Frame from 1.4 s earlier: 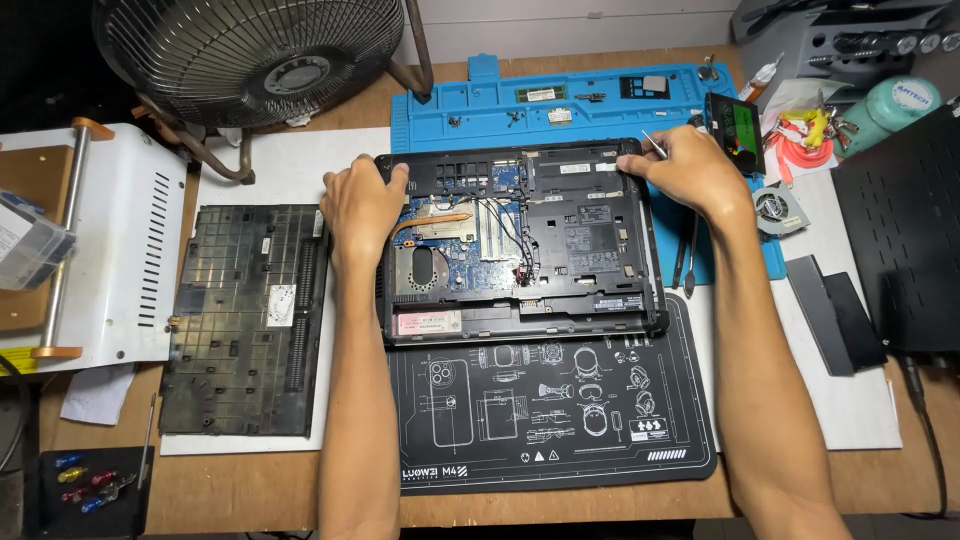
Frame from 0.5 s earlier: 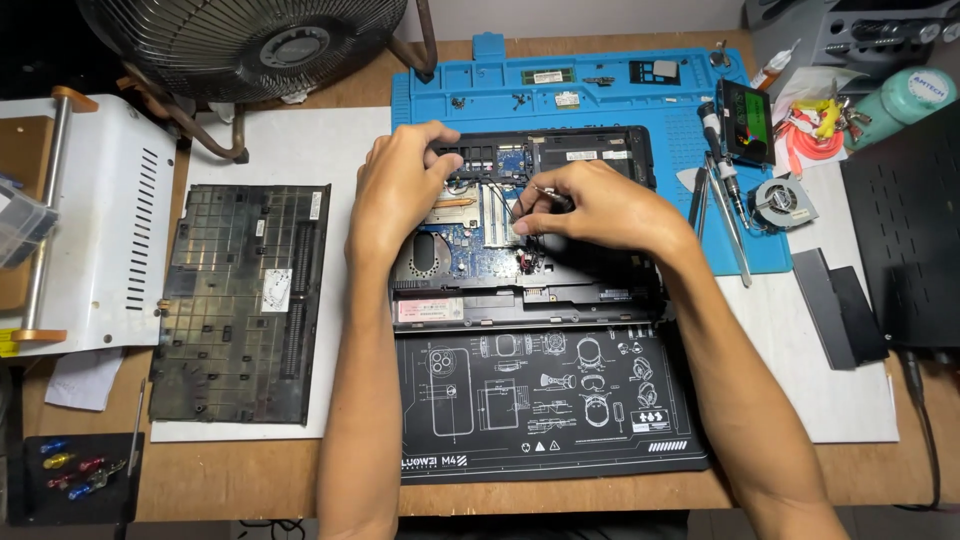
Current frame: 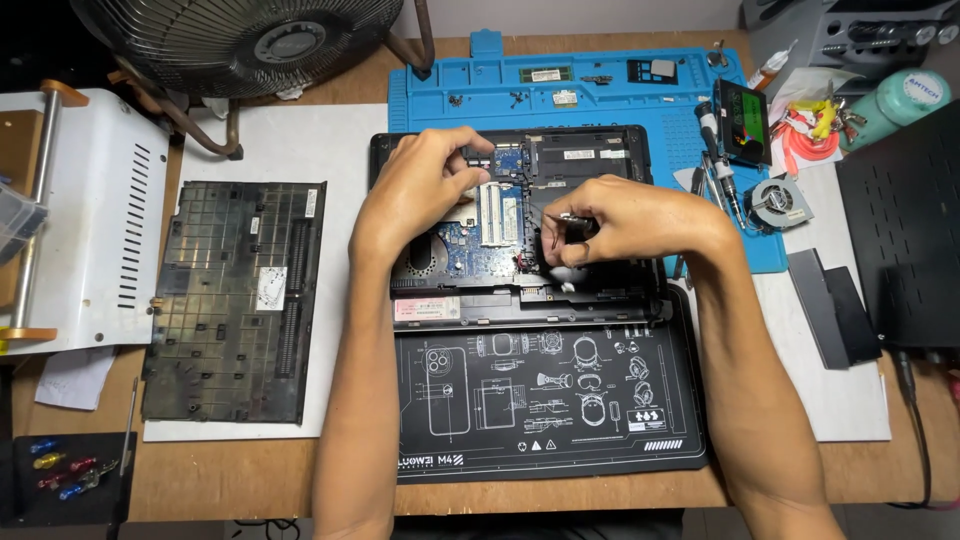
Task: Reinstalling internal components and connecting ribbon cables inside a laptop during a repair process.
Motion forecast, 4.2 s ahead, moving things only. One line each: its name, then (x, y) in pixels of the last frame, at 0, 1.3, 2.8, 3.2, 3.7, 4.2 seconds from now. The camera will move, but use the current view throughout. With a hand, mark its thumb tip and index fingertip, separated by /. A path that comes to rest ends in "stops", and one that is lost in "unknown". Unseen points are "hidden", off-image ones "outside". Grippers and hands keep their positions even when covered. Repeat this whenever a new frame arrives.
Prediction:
black and silver precision screwdriver: (574, 224) (677, 142) hidden hidden (656, 164) (656, 164)
green RAM module: (546, 73) (546, 73) (543, 73) (527, 86) (505, 198) (500, 212)
thin black cable with white connector: (523, 210) (513, 198) (503, 202) (501, 213) (496, 188) (507, 170)
left hand: (481, 178)/(493, 150) (497, 174)/(504, 170) (484, 172)/(484, 147) (492, 188)/(485, 155) (482, 161)/(499, 151) (485, 186)/(498, 171)
right hand: (547, 265)/(550, 265) (659, 144)/(677, 114) (542, 77)/(539, 59) (528, 80)/(540, 85) (510, 193)/(512, 168) (504, 204)/(503, 182)

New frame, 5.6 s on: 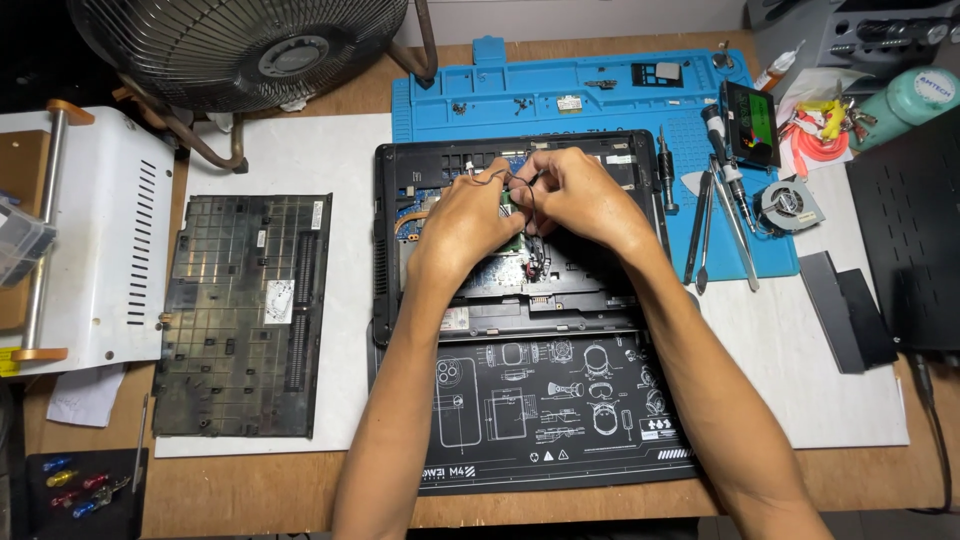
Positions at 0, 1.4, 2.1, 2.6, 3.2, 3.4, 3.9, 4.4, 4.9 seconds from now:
left hand: (520, 218)/(510, 185) (526, 225)/(503, 172) (521, 229)/(502, 168) (520, 229)/(496, 160) (525, 229)/(499, 183) (521, 229)/(499, 191) (522, 227)/(496, 174) (523, 231)/(495, 167) (522, 230)/(505, 197)
right hand: (515, 195)/(515, 196) (519, 197)/(515, 194) (522, 200)/(519, 196) (521, 197)/(521, 199) (520, 201)/(525, 194) (520, 202)/(524, 196) (528, 157)/(531, 162) unknown

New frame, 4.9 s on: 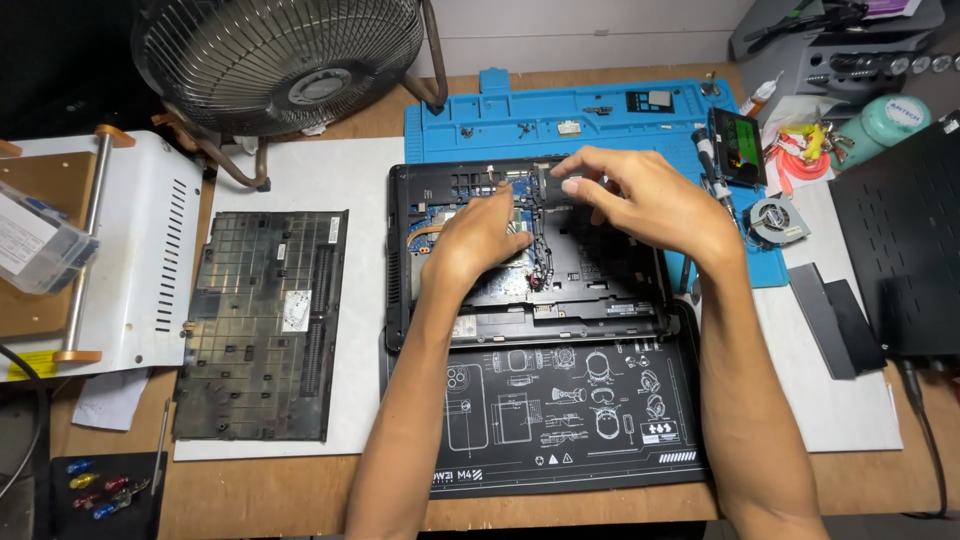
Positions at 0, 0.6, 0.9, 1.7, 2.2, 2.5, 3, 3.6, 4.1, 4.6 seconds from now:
thin black cable with white connector: (510, 191) (525, 233) (535, 229) (539, 258) (511, 273) (494, 383) (505, 378) (506, 375) (505, 376) (495, 374)
left hand: (525, 243)/(509, 213) (519, 236)/(513, 241) (530, 229)/(527, 237) (516, 276)/(521, 267) (530, 294)/(530, 294) (541, 312)/(541, 308) stops
right hand: (571, 181)/(557, 176) (543, 250)/(549, 237) (539, 265)/(550, 257) (556, 274)/(566, 275) (527, 282)/(532, 281) (555, 259)/(543, 262) (560, 265)/(539, 274) (561, 270)/(542, 279) (561, 278)/(553, 287) (742, 178)/(727, 191)

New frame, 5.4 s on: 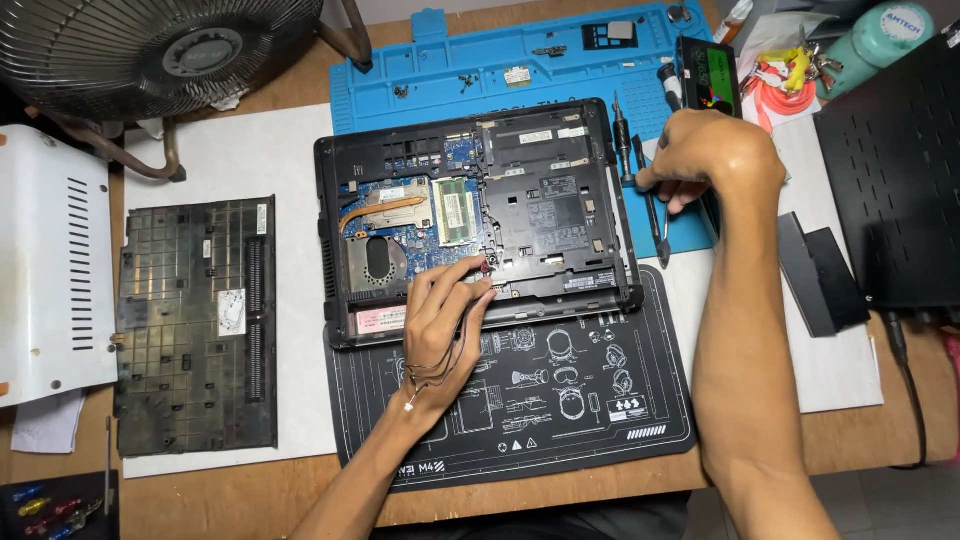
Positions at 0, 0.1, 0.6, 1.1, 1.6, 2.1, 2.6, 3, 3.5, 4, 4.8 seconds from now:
black tweezers: (651, 207) (654, 206) (678, 102) (554, 91) (496, 234) (483, 244) (489, 240) (484, 246) (484, 244) (633, 162) (626, 182)
thin black cable with white connector: (441, 368) (440, 367) (430, 367) (448, 377) (450, 374) (453, 377) (454, 378) (450, 377) (460, 362) (465, 311) (492, 240)
right hand: (646, 193)/(660, 196) (643, 183)/(660, 187) (674, 104)/(686, 103) (541, 122)/(551, 101) (500, 242)/(505, 231) (497, 251)/(501, 248) (491, 251)/(496, 254) (491, 255)/(500, 261) (491, 249)/(495, 249) (622, 181)/(656, 177) (523, 259)/(535, 246)

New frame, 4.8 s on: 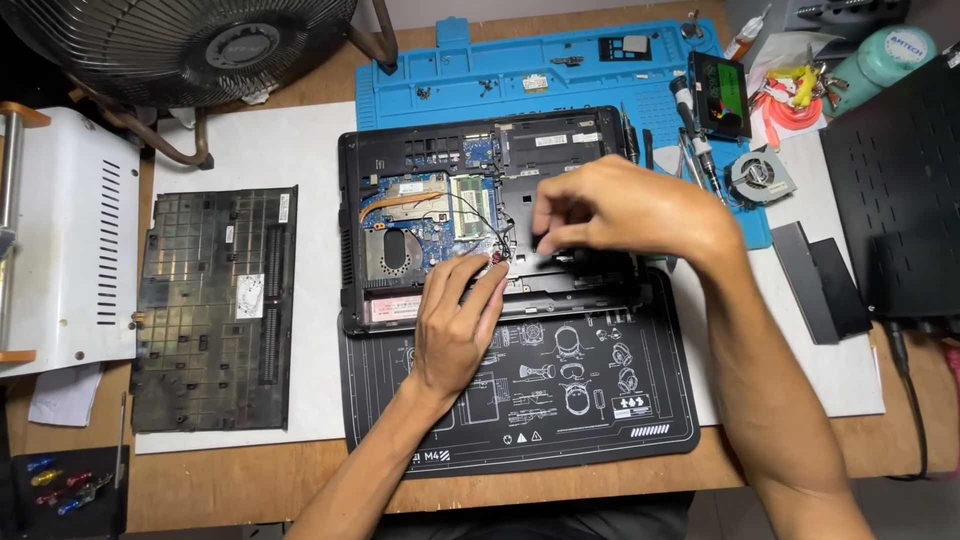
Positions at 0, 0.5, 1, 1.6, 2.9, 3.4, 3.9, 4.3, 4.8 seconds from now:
thin black cable with white connector: (506, 233) (520, 189) (503, 198) (526, 186) (516, 207) (506, 215) (502, 217) (506, 206) (506, 198)
right hand: (536, 250)/(547, 239) (512, 250)/(527, 246) (511, 250)/(519, 244) (521, 248)/(530, 246) (520, 242)/(522, 237) (502, 241)/(505, 230) (503, 244)/(508, 237) (510, 240)/(518, 239) (515, 231)/(527, 232)

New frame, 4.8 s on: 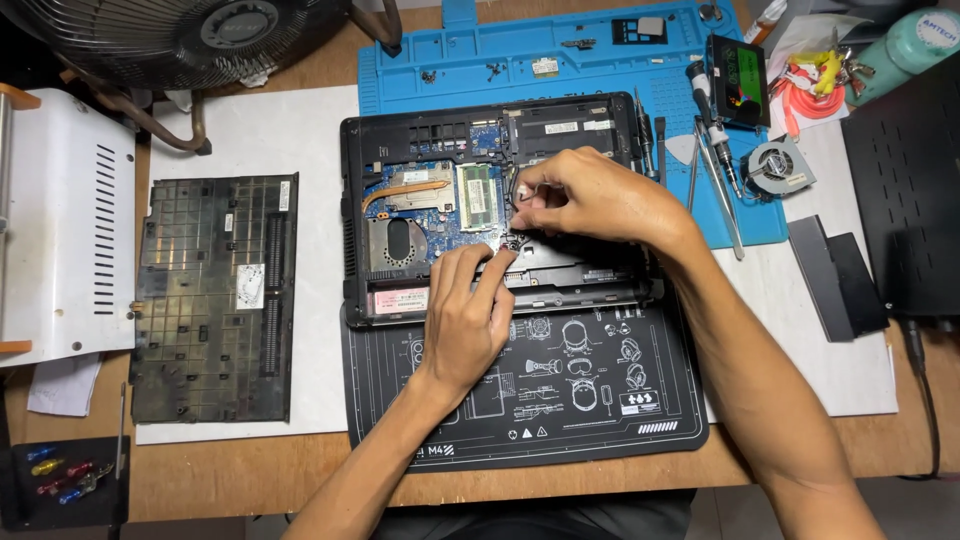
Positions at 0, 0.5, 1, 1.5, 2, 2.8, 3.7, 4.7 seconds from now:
thin black cable with white connector: (514, 187) (531, 182) (526, 185) (525, 208) (522, 201) (521, 213) stops

